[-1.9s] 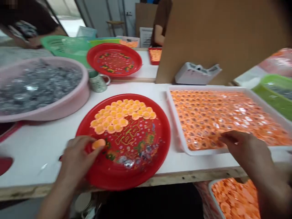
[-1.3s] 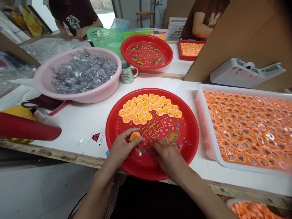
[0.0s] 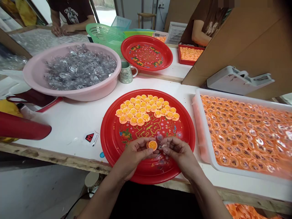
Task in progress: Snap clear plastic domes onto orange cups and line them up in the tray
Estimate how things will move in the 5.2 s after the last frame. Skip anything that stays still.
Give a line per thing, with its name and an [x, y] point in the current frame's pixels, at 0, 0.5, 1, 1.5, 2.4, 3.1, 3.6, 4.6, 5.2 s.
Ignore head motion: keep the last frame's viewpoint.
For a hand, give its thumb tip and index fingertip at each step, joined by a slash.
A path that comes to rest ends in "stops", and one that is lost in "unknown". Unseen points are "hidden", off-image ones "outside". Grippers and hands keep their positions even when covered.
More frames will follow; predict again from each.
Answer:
orange cup with yellow insert: [153, 145] [151, 144] [156, 147] [157, 150] [160, 152] [160, 154] [160, 152] [162, 143] [173, 147]
left hand: [157, 148]/[157, 141] [156, 146]/[156, 139] [159, 151]/[158, 145] [159, 148]/[159, 146] [159, 154]/[167, 147] [162, 157]/[169, 154] [165, 158]/[167, 146] [164, 146]/[163, 143] [171, 151]/[170, 142]
right hand: [163, 147]/[161, 143] [161, 149]/[162, 146] [162, 148]/[165, 147] [161, 150]/[160, 149] [167, 153]/[164, 154] [165, 155]/[166, 154] [168, 157]/[167, 155] [165, 149]/[163, 143] [175, 154]/[173, 144]

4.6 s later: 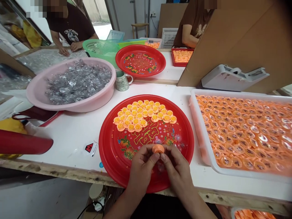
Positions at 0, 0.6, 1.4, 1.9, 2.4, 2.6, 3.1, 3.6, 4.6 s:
orange cup with yellow insert: [158, 149] [168, 152] [186, 154] outside hidden hidden hidden hidden hidden
orange cup with yellow insert: hidden hidden hidden hidden [157, 131] [145, 141] [139, 151] [147, 151] [148, 150]
left hand: [160, 152]/[159, 148] [166, 157]/[165, 148] [143, 131]/[146, 129] unknown
right hand: [161, 155]/[159, 149] [171, 159]/[167, 150] [193, 162]/[191, 151] outside [273, 160]/[271, 160] [223, 155]/[217, 152] [162, 145]/[158, 148] [159, 147]/[158, 142] [157, 151]/[160, 146]

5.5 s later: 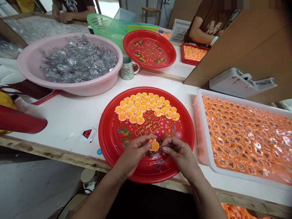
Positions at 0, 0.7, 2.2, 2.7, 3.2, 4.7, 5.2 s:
orange cup with yellow insert: [155, 146] [159, 150] [158, 153] [259, 152] [274, 162] hidden hidden
orange cup with yellow insert: hidden hidden hidden hidden [152, 118] [149, 128] [163, 128]
clear plastic dome: hidden hidden hidden hidden hidden [162, 139] [174, 134]
left hand: [155, 142]/[157, 137] [159, 145]/[163, 141] [158, 157]/[163, 150] unknown
right hand: [161, 147]/[163, 148] [166, 148]/[168, 150] [165, 155]/[163, 150] [269, 155]/[261, 152] [271, 158]/[270, 160] [164, 137]/[164, 136] [179, 134]/[178, 131]

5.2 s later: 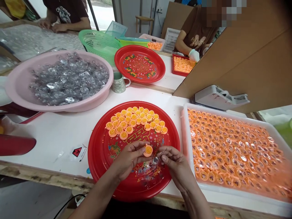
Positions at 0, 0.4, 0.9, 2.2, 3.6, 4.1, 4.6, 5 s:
orange cup with yellow insert: [148, 150] [149, 150] [150, 150] [156, 152] [174, 147] [262, 174] hidden hidden
orange cup with yellow insert: hidden hidden hidden hidden hidden hidden [138, 145] [135, 150]
left hand: [149, 148]/[149, 144] [150, 148]/[151, 144] [151, 148]/[152, 144] [156, 156]/[160, 146] unknown
right hand: [162, 156]/[162, 151] [160, 152]/[161, 148] [160, 152]/[162, 150] [160, 154]/[160, 154] [180, 152]/[180, 146] [274, 167]/[274, 165] unknown

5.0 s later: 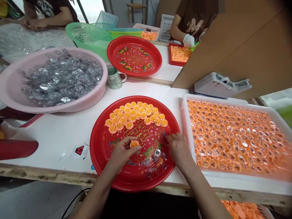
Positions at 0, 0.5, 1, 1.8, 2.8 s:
orange cup with yellow insert: [135, 145] [141, 144] [143, 144] [147, 150] [154, 150]
clear plastic dome: hidden hidden [157, 141] [153, 152] hidden
left hand: [141, 145]/[138, 139] [143, 145]/[143, 138] [142, 139]/[143, 140] [149, 145]/[147, 143] [152, 154]/[158, 144]
right hand: [170, 142]/[165, 139] [165, 144]/[158, 138] [159, 142]/[158, 139] [156, 153]/[153, 150] [159, 153]/[159, 155]

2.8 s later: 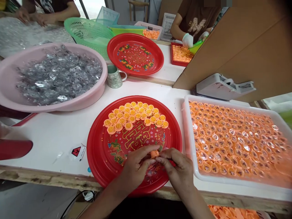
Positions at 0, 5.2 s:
right hand: [160, 157]/[160, 160] outside/[284, 180]

